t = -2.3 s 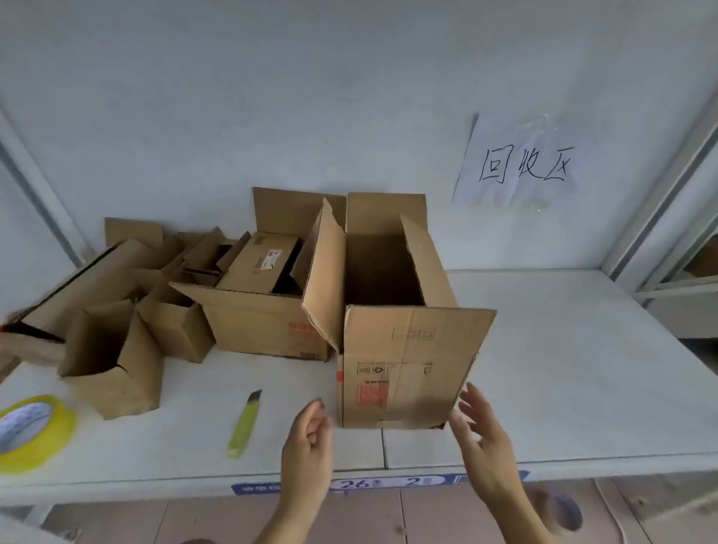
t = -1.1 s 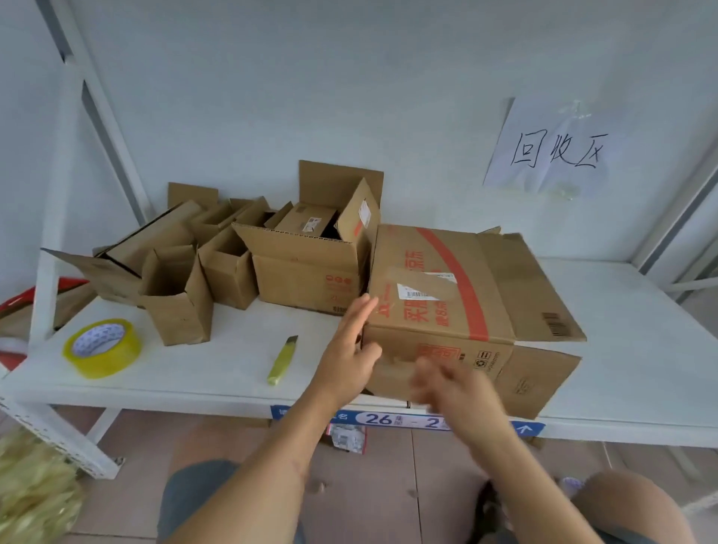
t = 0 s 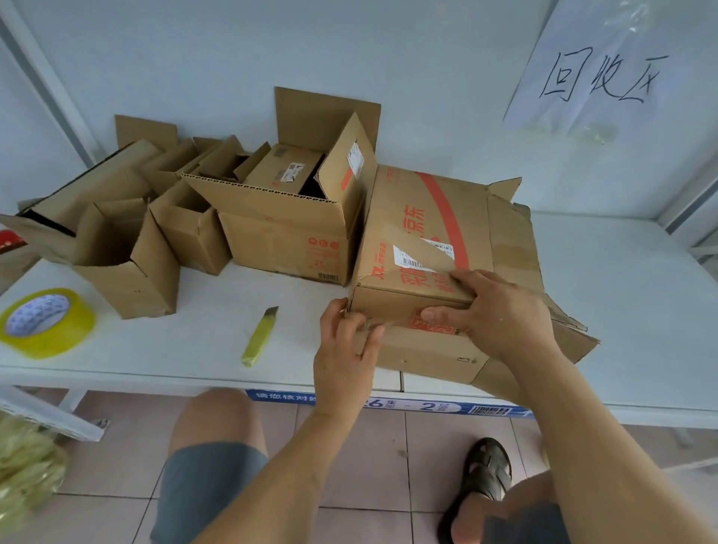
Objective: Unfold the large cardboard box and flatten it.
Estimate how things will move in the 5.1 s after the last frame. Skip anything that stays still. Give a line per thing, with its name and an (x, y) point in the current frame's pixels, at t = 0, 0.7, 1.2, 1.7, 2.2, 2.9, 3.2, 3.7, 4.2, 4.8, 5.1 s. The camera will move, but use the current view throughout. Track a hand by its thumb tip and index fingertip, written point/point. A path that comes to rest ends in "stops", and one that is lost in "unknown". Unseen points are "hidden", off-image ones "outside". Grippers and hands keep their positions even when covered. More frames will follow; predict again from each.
large cardboard box with red stripe: (443, 275) (443, 276) (443, 277) (441, 264) (417, 269) (410, 263) (411, 264) (412, 263) (421, 262) (439, 281) (441, 274)
strip of clear packing tape: hidden hidden hidden (426, 177) (430, 198) (419, 205) (418, 205) (418, 205) (424, 202) (453, 214) (457, 207)
left hand: (378, 327)/(368, 327) (360, 321)/(364, 325) (375, 321)/(356, 327) (418, 246)/(404, 251) (420, 297)/(423, 255) (371, 241)/(380, 244) (379, 268)/(388, 256) (382, 268)/(384, 277) (407, 256)/(384, 237) (365, 235)/(354, 228) (376, 249)/(343, 224)
right hand: (421, 306)/(448, 269) (417, 303)/(447, 267) (417, 304)/(447, 268) (483, 276)/(486, 270) (431, 308)/(436, 262) (418, 281)/(415, 280) (420, 282)/(419, 278) (414, 289)/(415, 271) (417, 243)/(418, 250) (416, 238)/(413, 242) (407, 233)/(383, 231)

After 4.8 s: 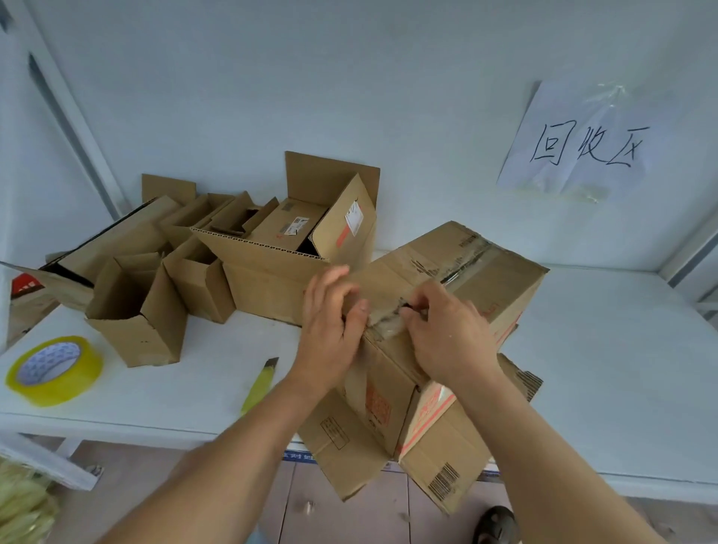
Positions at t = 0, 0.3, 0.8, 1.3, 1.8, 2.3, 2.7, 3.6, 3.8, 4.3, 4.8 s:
large cardboard box with red stripe: (432, 342) (434, 335) (444, 336) (445, 333) (446, 343) (447, 346) (445, 346) (447, 347) (449, 346) (445, 348) (444, 351)
strip of clear packing tape: (443, 280) (446, 273) (453, 276) (475, 271) (515, 278) (529, 277) (496, 278) (519, 275) (520, 273) (532, 279) (541, 279)
left hand: (360, 298)/(351, 288) (370, 311)/(340, 286) (355, 294)/(342, 263) (371, 290)/(372, 278) (370, 284)/(366, 273) (411, 287)/(406, 270) (422, 298)/(411, 276) (451, 296)/(440, 277) (455, 295)/(446, 278) (463, 291)/(450, 272) (463, 293)/(449, 276)
right hand: (408, 302)/(406, 305) (400, 296)/(378, 293) (388, 296)/(395, 299) (399, 281)/(420, 291) (415, 277)/(438, 303) (455, 279)/(462, 296) (513, 275)/(501, 268) (514, 274)/(513, 284) (511, 273)/(509, 287) (563, 269)/(551, 269) (566, 268)/(559, 255)

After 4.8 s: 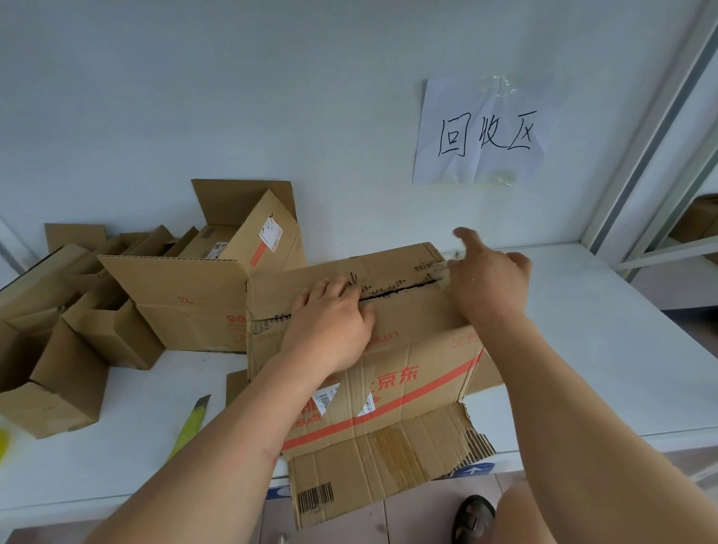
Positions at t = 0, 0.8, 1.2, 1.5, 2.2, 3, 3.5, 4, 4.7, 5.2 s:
large cardboard box with red stripe: (361, 359) (368, 354) (368, 353) (369, 355) (362, 364) (363, 362) (363, 377) stops
strip of clear packing tape: (445, 270) (466, 269) (483, 277) (510, 271) (615, 444) (591, 470) (597, 468) (570, 479) (566, 439) (560, 446)
left hand: (367, 298)/(359, 282) (406, 293)/(406, 281) (440, 292)/(436, 275) (447, 295)/(444, 285) (496, 341)/(449, 281) (493, 343)/(450, 281) (461, 333)/(428, 284) (428, 336)/(398, 293) stops
right hand: (463, 256)/(459, 244) (459, 262)/(462, 283) (474, 263)/(470, 293) (506, 273)/(491, 274) (616, 444)/(620, 446) (558, 435)/(560, 447) (542, 425)/(570, 449) (555, 465)/(557, 462) (566, 444)/(554, 439) (599, 445)/(583, 444)

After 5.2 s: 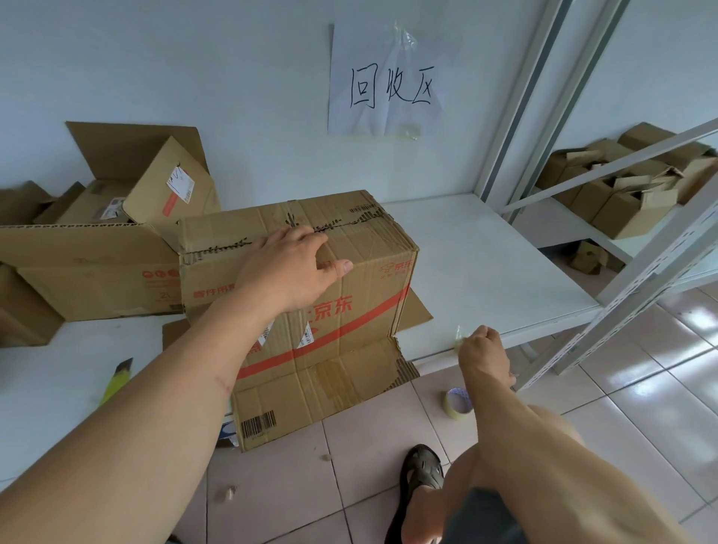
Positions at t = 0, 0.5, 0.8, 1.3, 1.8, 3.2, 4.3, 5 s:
large cardboard box with red stripe: (297, 301) (301, 300) (288, 295) (304, 256) (300, 249) (361, 245) (337, 263) (325, 289)
strip of clear packing tape: (460, 339) hidden hidden hidden hidden (466, 354) stops
left hand: (349, 258)/(325, 228) (299, 235)/(264, 222) (236, 211)/(206, 224) (265, 209)/(246, 204) (226, 187)/(238, 205) (286, 125)/(253, 122) (289, 295)/(321, 268) (324, 310)/(299, 311)
right hand: (487, 339)/(477, 343) (439, 255)/(436, 256) (372, 220)/(368, 228) (326, 178)/(362, 188) (293, 193)/(354, 189) (391, 235)/(450, 223) (443, 272)/(420, 260) (387, 339)/(384, 345)

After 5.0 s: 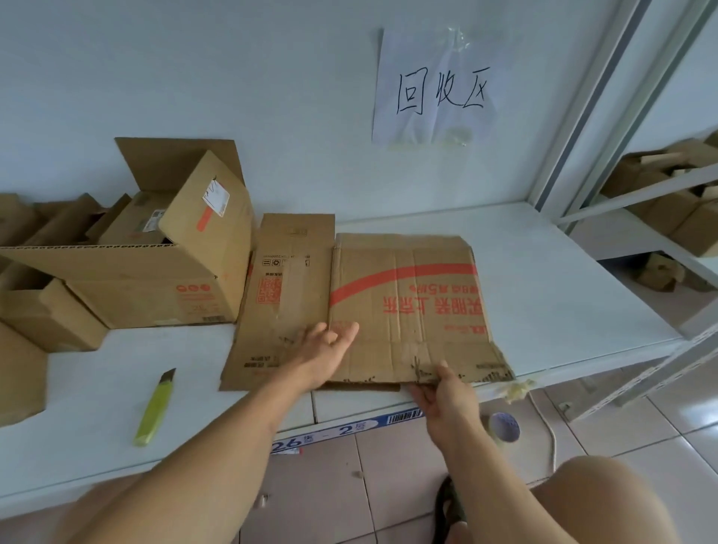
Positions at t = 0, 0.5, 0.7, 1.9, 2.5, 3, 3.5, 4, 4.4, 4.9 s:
large cardboard box with red stripe: (365, 308) (365, 326) (368, 326) (382, 368) (365, 365) (367, 360) (366, 359) (397, 345) (454, 303) (475, 305)
left hand: (363, 333)/(336, 329) (341, 353)/(323, 313) (318, 352)/(313, 309) (302, 335)/(303, 312) (307, 320)/(275, 309) (329, 315)/(313, 295) (304, 332)/(257, 329) (316, 297)/(289, 311) (379, 257)/(364, 261) (412, 266)/(403, 257)
right hand: (429, 366)/(425, 371) (441, 325)/(467, 320) (444, 322)/(470, 326) (433, 289)/(441, 317) (408, 294)/(448, 280) (356, 334)/(374, 308) (418, 327)/(468, 318) (473, 273)/(490, 285) (533, 248)/(547, 258) (503, 255)/(524, 250)

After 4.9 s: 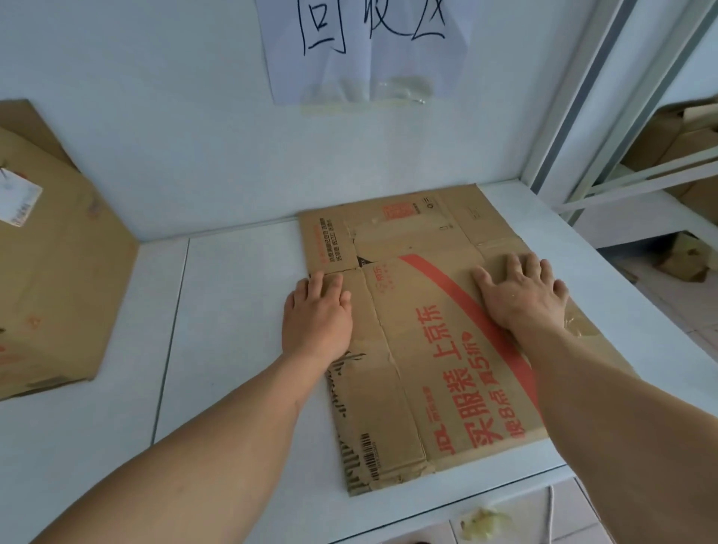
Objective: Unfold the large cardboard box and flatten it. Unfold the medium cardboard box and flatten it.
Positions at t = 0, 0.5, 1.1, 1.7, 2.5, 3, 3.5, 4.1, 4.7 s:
large cardboard box with red stripe: (443, 331) (460, 315) (443, 304) stops
medium cardboard box with white label: (50, 264) (50, 264) (53, 272) (69, 288) outside outside outside outside outside
left hand: (343, 289)/(335, 272) (244, 329)/(242, 325) outside outside outside outside outside outside outside
right hand: (479, 267)/(512, 254) (352, 292)/(375, 282) outside (5, 262)/(42, 288) (112, 292)/(141, 289) (1, 292)/(96, 265) (38, 342)/(20, 352) outside (75, 338)/(79, 339)

